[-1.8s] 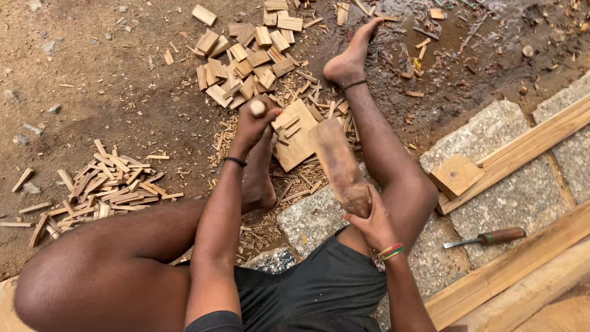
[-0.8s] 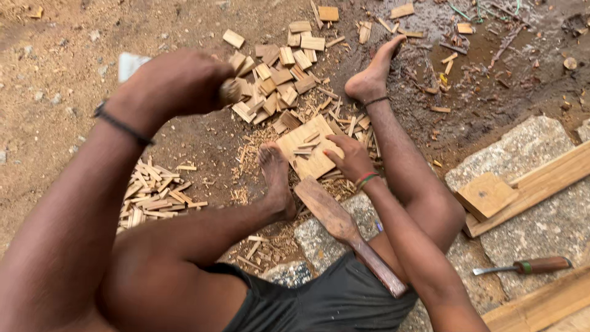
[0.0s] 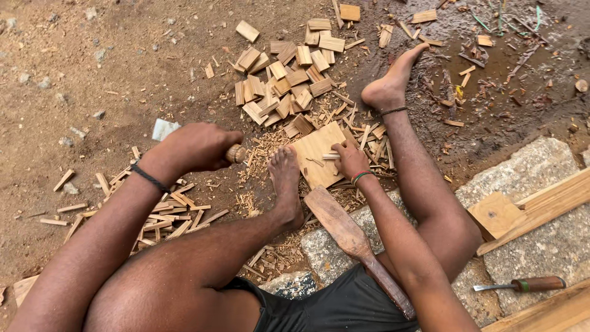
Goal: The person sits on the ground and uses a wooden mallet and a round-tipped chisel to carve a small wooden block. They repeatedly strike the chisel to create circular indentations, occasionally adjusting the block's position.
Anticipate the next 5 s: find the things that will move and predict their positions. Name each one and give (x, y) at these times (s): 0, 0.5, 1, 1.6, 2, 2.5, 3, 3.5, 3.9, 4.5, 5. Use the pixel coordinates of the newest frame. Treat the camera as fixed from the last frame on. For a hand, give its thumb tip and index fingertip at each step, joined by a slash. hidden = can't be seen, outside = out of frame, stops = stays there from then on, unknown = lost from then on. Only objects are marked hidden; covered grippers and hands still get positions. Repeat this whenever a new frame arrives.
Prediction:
wide chisel with round wooden handle: (205, 145) (201, 143) (198, 140) (195, 143) (191, 138) (193, 136) (175, 116) (152, 113) (189, 129) (204, 136) (213, 126)
bunch of split wooden sticks: (332, 156) (350, 147) (356, 154) (349, 158) (354, 164) (346, 170) (359, 144) hidden hidden hidden hidden
small wooden block: hidden hidden hidden hidden hidden hidden hidden hidden hidden (321, 83) (310, 145)
left hand: (231, 157)/(229, 146) (232, 156)/(228, 145) (228, 158)/(224, 143) (227, 157)/(218, 145) (221, 155)/(218, 139) (227, 151)/(217, 139) (207, 125)/(200, 115) (191, 108)/(176, 104) (221, 132)/(211, 122) (229, 134)/(223, 131) (244, 141)/(238, 123)
right hand: (338, 159)/(333, 148) (347, 151)/(351, 142) (349, 167)/(344, 165) (345, 161)/(346, 154) (352, 170)/(351, 165) (338, 175)/(342, 167) (353, 139)/(355, 140) (225, 132)/(251, 110) (322, 103)/(327, 104) (315, 98)/(318, 95) (315, 151)/(313, 142)

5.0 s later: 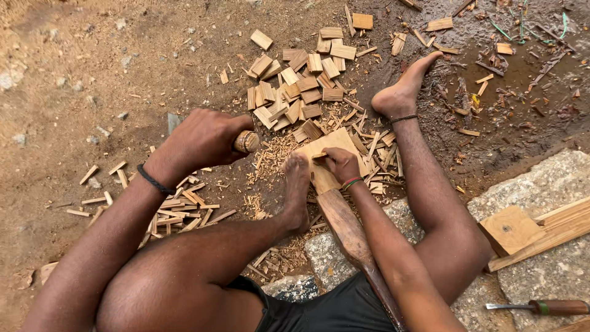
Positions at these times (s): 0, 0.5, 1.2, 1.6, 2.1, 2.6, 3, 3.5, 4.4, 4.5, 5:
wide chisel with round wooden handle: (221, 136) (214, 132) (383, 107) (364, 139) (349, 143) (359, 172) (335, 141) (341, 148) (352, 161) (356, 163) (344, 147)
wooden mallet: (355, 247) (355, 247) (384, 264) outside outside outside (586, 302) (388, 184) (503, 181) (488, 181) (465, 179)
small wooden block: (319, 156) (338, 168) (337, 193) hidden hidden hidden hidden hidden hidden hidden hidden
left hand: (251, 151)/(245, 133) (243, 138)/(237, 129) (411, 123)/(401, 107) (383, 148)/(373, 139) (367, 152)/(358, 141) (371, 183)/(365, 173) (354, 149)/(345, 143) (353, 161)/(348, 152) (367, 169)/(362, 160) (366, 168)/(365, 157) (362, 158)/(351, 149)
right hand: (327, 160)/(325, 152) (343, 170)/(348, 156) (380, 277)/(385, 251) outside/(545, 295) (505, 310)/(541, 283) outside/(588, 318) (510, 262)/(582, 270) (420, 193)/(426, 167) (445, 211)/(535, 211) (442, 208)/(527, 207) (426, 209)/(510, 203)

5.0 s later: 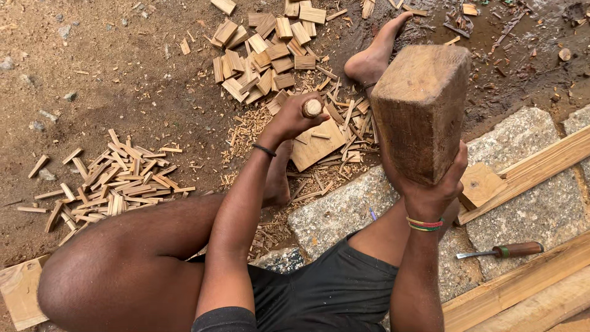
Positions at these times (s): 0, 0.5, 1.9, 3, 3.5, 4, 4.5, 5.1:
wide chisel with round wooden handle: (312, 110) hidden (292, 112) (335, 59) (232, 87) (238, 119) (223, 121) (209, 126)
wooden mallet: (421, 120) (348, 130) (346, 116) (343, 197) (347, 192) stops
bunch of split wooden sticks: hidden hidden hidden (333, 158) (333, 158) (324, 124) (328, 97) (336, 91)
left hand: (329, 119)/(318, 111) (314, 126)/(316, 115) (312, 119)/(304, 96) (356, 73)/(341, 51) (298, 82)/(273, 88) (265, 131)/(266, 127) (249, 132)/(243, 126) (231, 139)/(228, 125)
right hand: (390, 157)/(461, 140) (373, 153)/(383, 113) (363, 145)/(394, 112) (351, 233)/(361, 212) (362, 167)/(368, 155) (308, 138)/(317, 109) (321, 112)/(324, 101) (332, 96)/(332, 92)

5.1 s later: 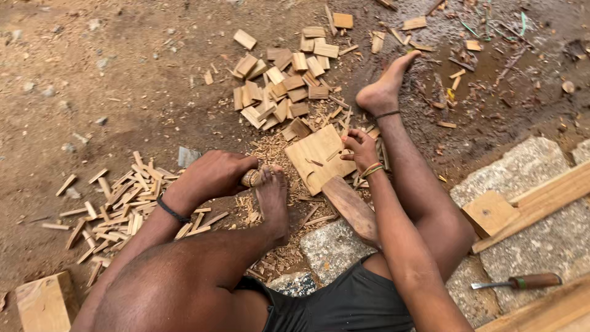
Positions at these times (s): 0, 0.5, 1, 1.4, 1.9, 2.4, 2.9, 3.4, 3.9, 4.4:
wide chisel with round wooden handle: (226, 170) (140, 139) (207, 160) (221, 166) (221, 165) (229, 140) (218, 143) (216, 144) (206, 142) (346, 93)
bunch of split wooden sticks: (348, 138) (193, 179) hidden hidden hidden hidden hidden hidden hidden hidden
small wooden block: hidden hidden hidden hidden (286, 105) (314, 147) (316, 158) (318, 160) (328, 156) (319, 179)
left hand: (246, 182)/(244, 170) (182, 126)/(162, 120) (234, 161)/(221, 156) (244, 167)/(236, 161) (244, 171)/(236, 160) (255, 148)/(242, 138) (247, 153)/(235, 143) (241, 153)/(230, 144) (232, 150)/(218, 134) (374, 104)/(363, 88)
right hand: (344, 137)/(345, 133) (210, 163)/(221, 146) (314, 122)/(317, 119) (286, 121)/(279, 103) (297, 118)/(297, 108) (315, 150)/(316, 141) (311, 158)/(310, 148) (314, 157)/(310, 147) (321, 153)/(320, 141) (354, 219)/(367, 203)

